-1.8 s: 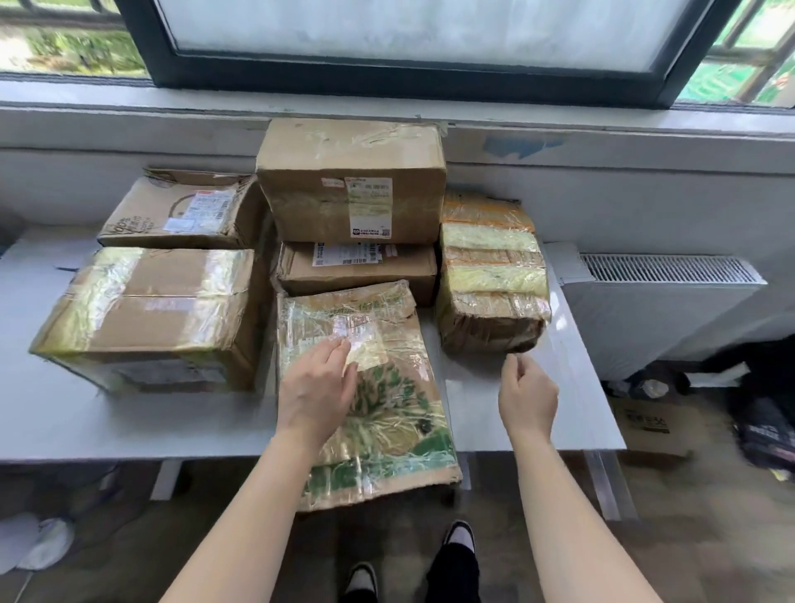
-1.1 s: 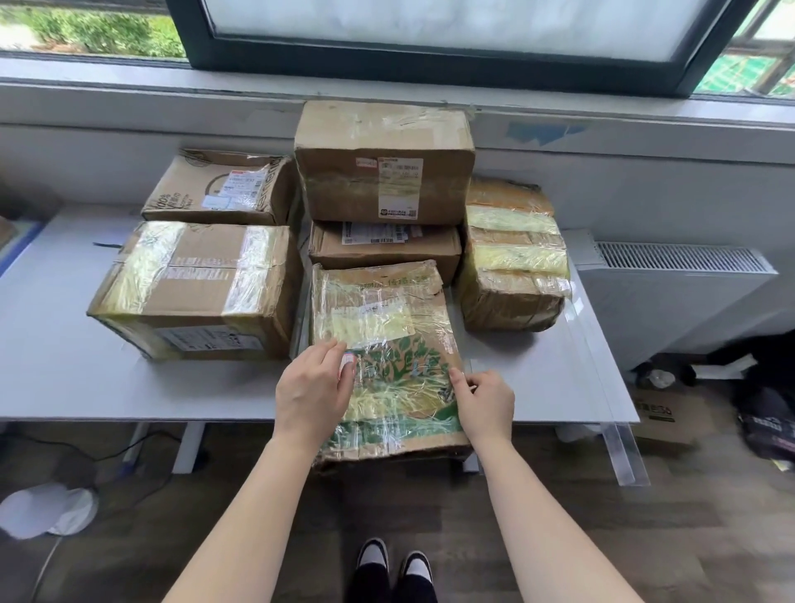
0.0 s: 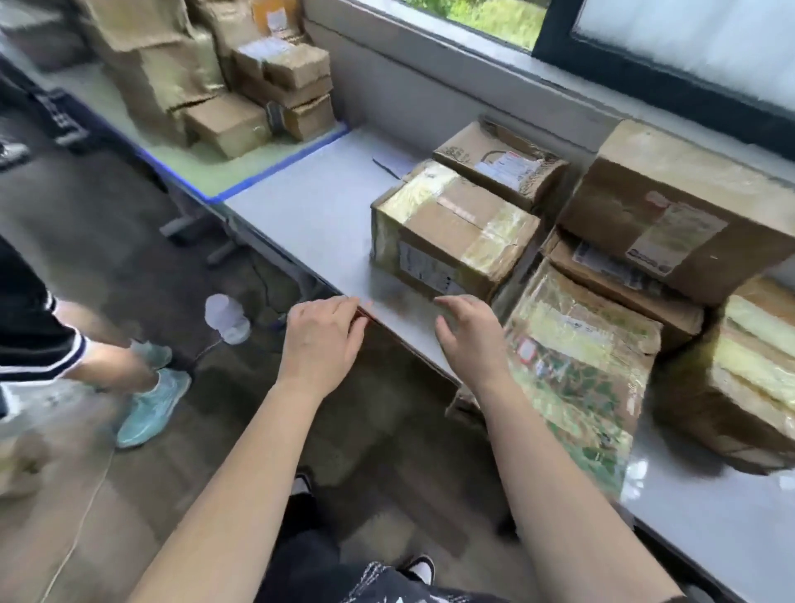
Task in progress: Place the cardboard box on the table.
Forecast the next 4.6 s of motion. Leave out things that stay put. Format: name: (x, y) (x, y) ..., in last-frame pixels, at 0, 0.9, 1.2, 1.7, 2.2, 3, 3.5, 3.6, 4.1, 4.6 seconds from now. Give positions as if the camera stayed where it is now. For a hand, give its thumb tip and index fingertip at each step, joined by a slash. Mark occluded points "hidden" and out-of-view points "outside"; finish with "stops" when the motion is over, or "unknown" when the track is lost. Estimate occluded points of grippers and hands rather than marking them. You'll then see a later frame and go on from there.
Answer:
left hand: (359, 319)/(353, 304) (134, 216)/(134, 201) (148, 207)/(147, 194) (151, 120)/(147, 105) outside outside outside outside outside outside
right hand: (443, 321)/(439, 305) (207, 210)/(206, 204) (226, 206)/(223, 199) (219, 120)/(219, 112) outside outside outside outside outside outside

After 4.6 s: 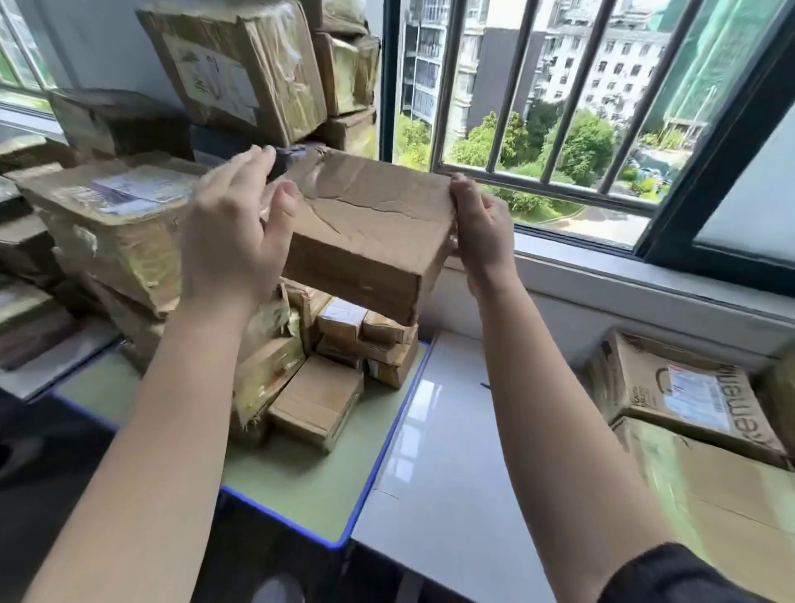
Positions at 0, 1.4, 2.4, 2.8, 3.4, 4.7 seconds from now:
small plain brown cardboard box: (363, 233) (540, 434) (527, 440) (532, 434) (540, 430) (540, 428)
left hand: (284, 178)/(267, 151) (477, 392)/(455, 417) (469, 429)/(471, 397) (480, 410)/(462, 431) (482, 420)/(470, 419) (470, 406)/(494, 429)
right hand: (452, 174)/(448, 223) (582, 423)/(554, 435) (545, 438)/(544, 428) (572, 448)/(555, 445) (577, 462)/(574, 442) (562, 441)/(553, 426)

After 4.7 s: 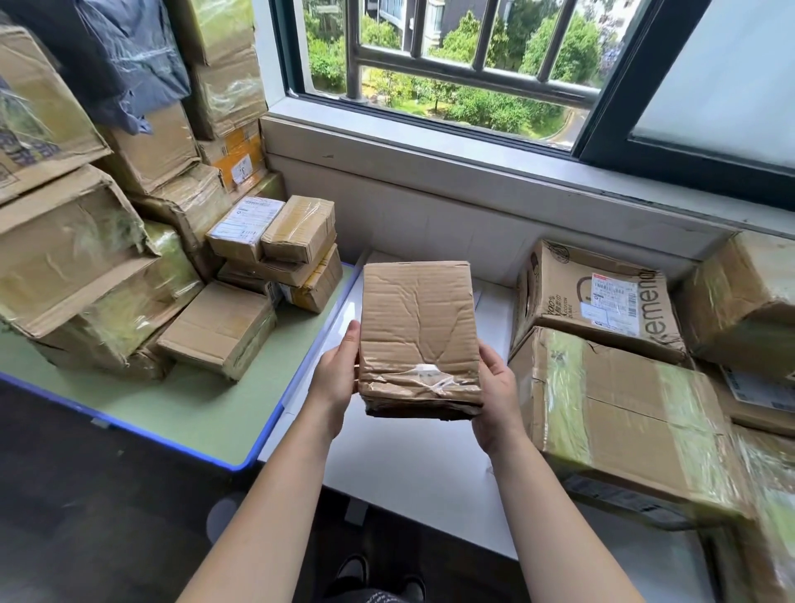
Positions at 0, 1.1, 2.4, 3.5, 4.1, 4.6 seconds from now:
small plain brown cardboard box: (419, 338) (404, 347) (424, 356) (394, 283) (385, 262) (382, 255)
left hand: (357, 321)/(387, 344) (376, 321)/(370, 350) (383, 337)/(376, 346) (353, 280)/(351, 287) (345, 279)/(341, 291) (327, 269)/(328, 276)
right hand: (460, 352)/(453, 338) (456, 346)/(441, 347) (474, 353)/(477, 337) (426, 295)/(416, 307) (401, 273)/(403, 279) (400, 253)/(412, 246)

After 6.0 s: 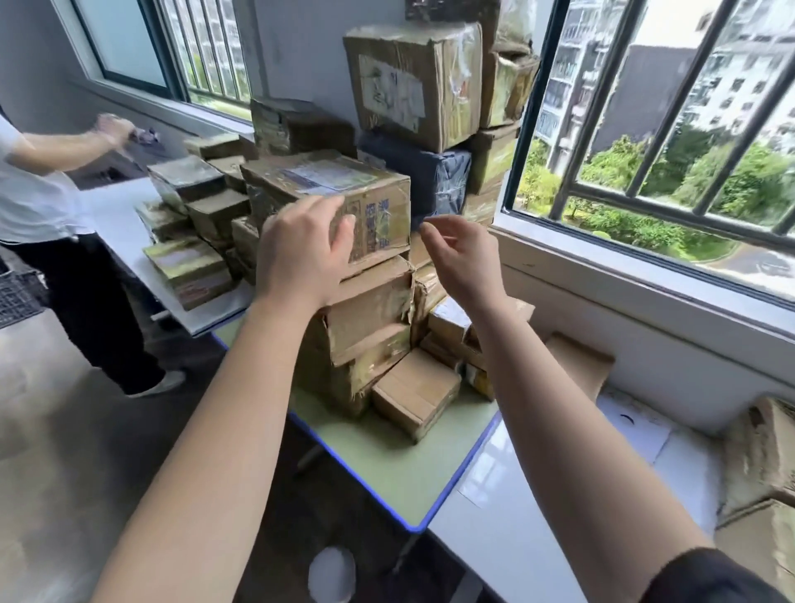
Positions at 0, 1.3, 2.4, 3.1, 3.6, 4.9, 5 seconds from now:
square cardboard box with blue and white labels: (335, 205) (339, 198) (502, 373) (513, 398) (540, 394) (669, 413) (665, 410)
left hand: (345, 212)/(336, 196) (235, 156)/(232, 141) (434, 330)/(426, 354) (473, 375)/(435, 337) (491, 386)/(479, 429) (579, 402)/(577, 391) (578, 398)/(576, 387)
right hand: (424, 222)/(423, 221) (414, 162)/(402, 189) (639, 350)/(623, 359) (620, 417)/(607, 432) (620, 437)/(606, 426) (736, 442)/(714, 449) (730, 435)/(712, 441)

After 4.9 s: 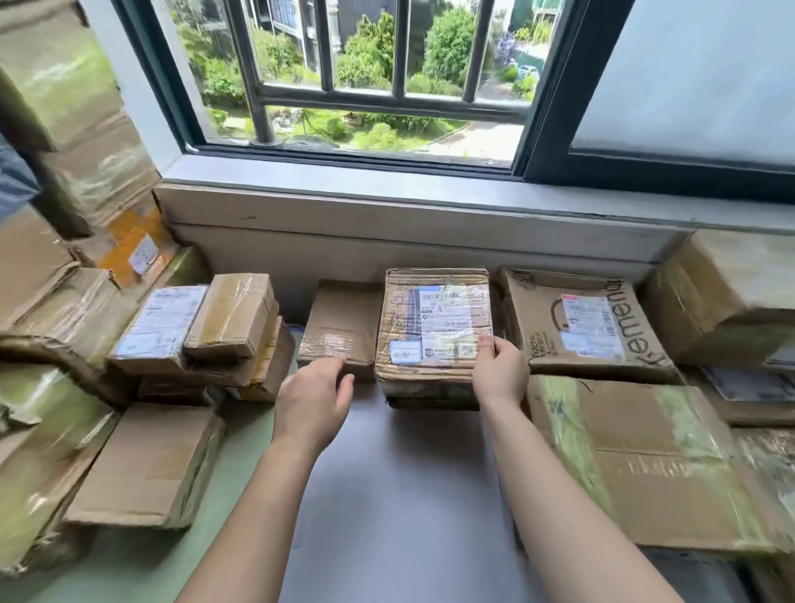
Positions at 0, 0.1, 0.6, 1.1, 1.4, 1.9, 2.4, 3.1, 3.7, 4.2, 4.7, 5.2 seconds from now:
rectangular cardboard box with red-marked white label: outside outside outside outside outside outside outside outside outside (34, 509) (141, 450) (142, 470)
left hand: (347, 378)/(344, 361) (345, 371)/(343, 356) (348, 360)/(343, 341) (324, 350)/(321, 336) (241, 362)/(236, 352) outside outside outside outside outside outside outside
right hand: (489, 336)/(477, 349) (484, 328)/(475, 338) (476, 333)/(467, 339) (444, 303)/(441, 290) (350, 291)/(347, 281) (109, 303)/(119, 297) outside outside (25, 378)/(25, 405) (215, 354)/(212, 344) (278, 350)/(259, 370) (257, 398)/(238, 427)

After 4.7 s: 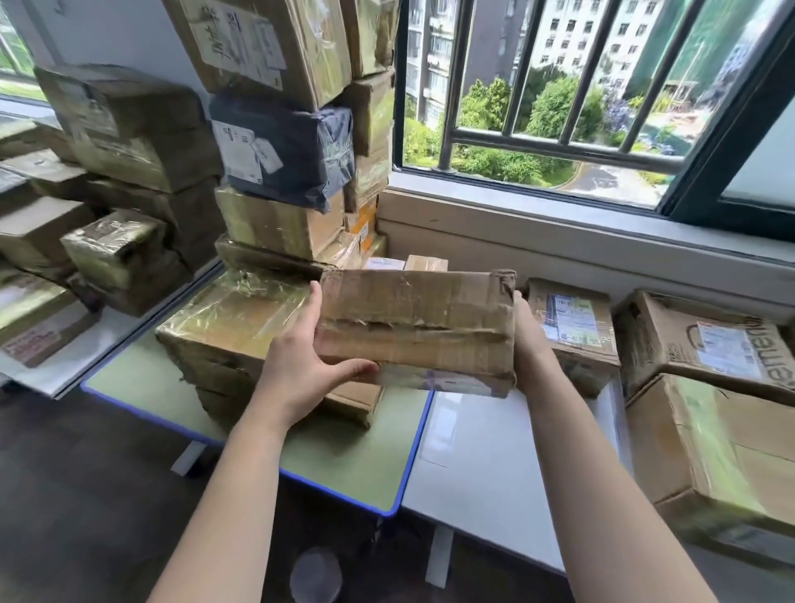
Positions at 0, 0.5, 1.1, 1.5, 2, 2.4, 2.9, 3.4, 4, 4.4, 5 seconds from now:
rectangular cardboard box with red-marked white label: (416, 332) (434, 334) (424, 298) (434, 298) (436, 310) (456, 327) (690, 468) outside outside outside outside
left hand: (379, 363)/(316, 274) (369, 307)/(351, 313) (342, 306)/(343, 355) (364, 321)/(363, 351) (365, 330)/(370, 353) (397, 348)/(391, 384) (663, 496)/(624, 476) outside outside outside outside
right hand: (499, 293)/(473, 309) (496, 313)/(493, 323) (485, 298)/(456, 299) (497, 297)/(482, 298) (483, 332)/(481, 334) (502, 357)/(507, 335) outside/(785, 507) outside outside outside outside

